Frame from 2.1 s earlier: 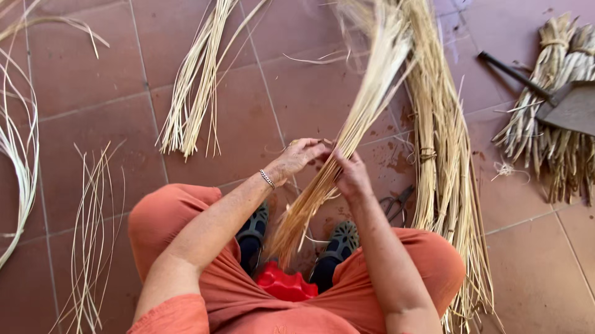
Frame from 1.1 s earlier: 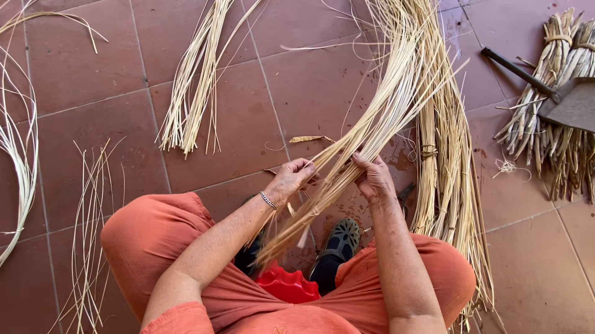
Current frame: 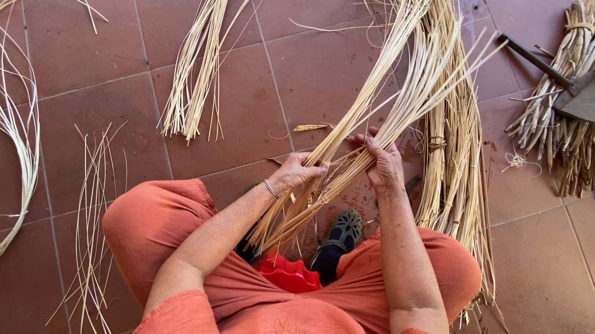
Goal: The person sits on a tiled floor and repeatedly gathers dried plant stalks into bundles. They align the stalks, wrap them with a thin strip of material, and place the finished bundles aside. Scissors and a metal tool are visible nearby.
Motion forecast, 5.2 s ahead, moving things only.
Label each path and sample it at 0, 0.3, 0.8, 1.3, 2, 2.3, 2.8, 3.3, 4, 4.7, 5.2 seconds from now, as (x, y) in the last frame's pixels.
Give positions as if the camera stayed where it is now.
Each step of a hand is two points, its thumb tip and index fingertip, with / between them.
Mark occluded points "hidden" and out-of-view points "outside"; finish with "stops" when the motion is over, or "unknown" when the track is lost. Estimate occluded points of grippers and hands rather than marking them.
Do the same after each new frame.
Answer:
long bundle of dried stalks: (363, 100) (334, 79) (255, 72) (284, 71) (320, 83) (322, 85) (334, 79) (324, 87) (297, 69) (346, 70) (328, 65)
short bundle of pale stalks: (383, 141) (407, 143) (442, 158) (432, 140) (355, 112) stops
left hand: (325, 172)/(325, 167) (304, 141)/(305, 143) (253, 99)/(262, 102) (290, 114)/(285, 106) (317, 132)/(315, 122) (320, 130)/(321, 122) (334, 131)/(329, 120) (324, 119)/(329, 119) (302, 95)/(305, 97) (320, 128)/(329, 129) (299, 118)/(307, 120)
right hand: (370, 138)/(371, 128) (391, 143)/(393, 140) (438, 149)/(443, 146) (418, 136)/(421, 131) (311, 175)/(313, 169) (323, 173)/(324, 171) (316, 194)/(319, 194) (323, 202)/(323, 204) (310, 237)/(313, 237) (325, 176)/(322, 168) (314, 172)/(315, 166)

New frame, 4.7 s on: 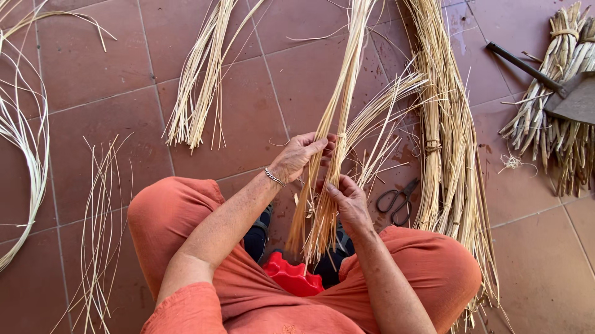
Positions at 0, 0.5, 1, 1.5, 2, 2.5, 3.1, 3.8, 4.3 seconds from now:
long bundle of dried stalks: (347, 83) (329, 80) (342, 105) (355, 120) (348, 94) (269, 1) outside (251, 159) (249, 142)
left hand: (323, 139)/(332, 139) (303, 129)/(311, 131) (321, 149)/(327, 146) (311, 128)/(322, 129) (322, 157)/(322, 157) (258, 44)/(257, 46) (152, 42)/(144, 33) (156, 216)/(168, 190) (158, 228)/(157, 223)
right hand: (329, 184)/(326, 177) (318, 181)/(319, 175) (325, 166)/(325, 165) (339, 163)/(339, 157) (306, 171)/(309, 163) (308, 171)/(306, 165) (310, 157)/(304, 149) (293, 108)/(290, 112) (297, 87)/(279, 90)

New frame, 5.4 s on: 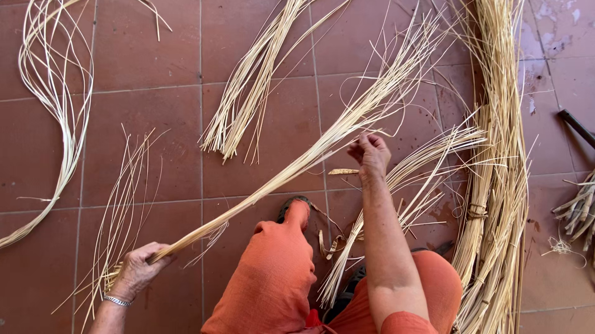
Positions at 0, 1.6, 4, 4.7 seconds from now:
long bundle of dried stalks: (284, 176) (271, 187) (273, 139) (281, 139)
left hand: (174, 258)/(173, 248) (239, 249)/(241, 253) (213, 247)/(215, 252) (212, 254)/(214, 256)
right hand: (364, 134)/(365, 134) (90, 196)/(43, 183) unknown

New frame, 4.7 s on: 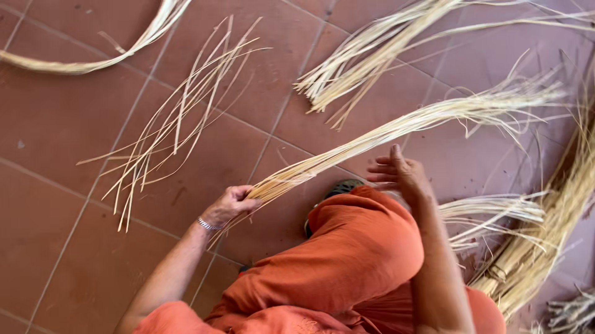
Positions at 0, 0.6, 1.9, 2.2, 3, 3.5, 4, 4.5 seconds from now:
long bundle of dried stalks: (381, 135) (402, 156) (416, 157) (415, 157) (418, 176) (421, 165) (424, 156) (420, 163)
left hand: (259, 203)/(259, 205) (252, 193)/(255, 201) (362, 182)/(360, 189) (358, 184)/(356, 182) (355, 197)/(353, 194) (358, 188)/(358, 194) (354, 168)/(359, 183) (351, 182)/(362, 184)
right hand: (396, 146)/(379, 158) (405, 167)/(409, 155) (400, 173)/(395, 168) (400, 176)/(395, 169) (442, 179)/(443, 174) (480, 187)/(472, 186) (479, 186)/(471, 171) (461, 179)/(456, 175)

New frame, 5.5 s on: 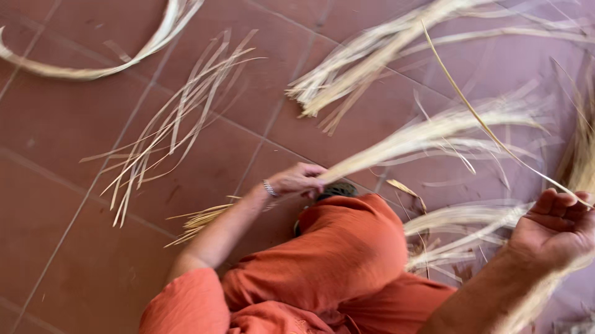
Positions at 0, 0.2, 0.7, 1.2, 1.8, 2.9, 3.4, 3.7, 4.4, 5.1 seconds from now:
long bundle of dried stalks: (381, 153) (371, 161) (350, 151) (389, 161) (387, 146) (391, 159) (390, 153) (386, 159) (412, 169) (436, 137)
single thin dried stalk: (488, 130) (409, 92) hidden hidden hidden hidden hidden hidden hidden hidden
left hand: (322, 185)/(332, 178) (332, 185)/(340, 178) (328, 172)/(328, 168) (337, 187)/(340, 180) (331, 167)/(337, 169) (339, 177)/(346, 181) (334, 169)/(340, 177) (338, 176)/(344, 181) (315, 174)/(318, 180) (321, 176)/(331, 154)
right hand: outside/(588, 205) (509, 96)/(501, 92) (365, 114)/(357, 114) (400, 170)/(397, 163) (398, 182)/(400, 172) (380, 181)/(383, 185) (379, 184)/(381, 189) (389, 175)/(373, 179) (464, 155)/(464, 149) (519, 115)/(517, 106)

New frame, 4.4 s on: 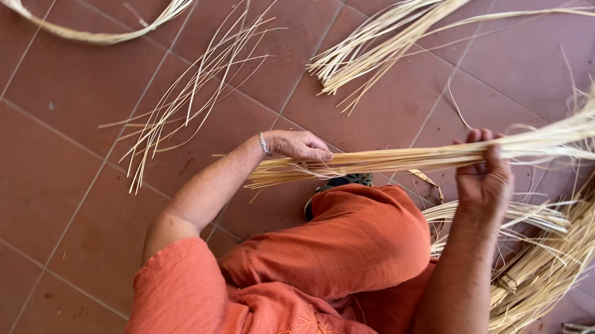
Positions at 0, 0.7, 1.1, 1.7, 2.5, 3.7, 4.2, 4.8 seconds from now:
long bundle of dried stalks: (437, 157) (475, 123) (488, 94) (440, 174) (588, 101) (428, 58) (424, 72) (408, 99)
left hand: (331, 155)/(333, 162) (337, 158)/(350, 136) (338, 158)/(340, 148) (285, 156)/(272, 148) (335, 146)/(333, 139) (362, 102)/(356, 105) (357, 112)/(358, 95) (411, 225)/(408, 216)
right hand: (498, 144)/(499, 138) (584, 100)/(582, 89) (444, 95)/(460, 76) (556, 173)/(548, 171) outside (429, 297)/(431, 287) (429, 315)/(439, 304) (463, 332)/(472, 319)

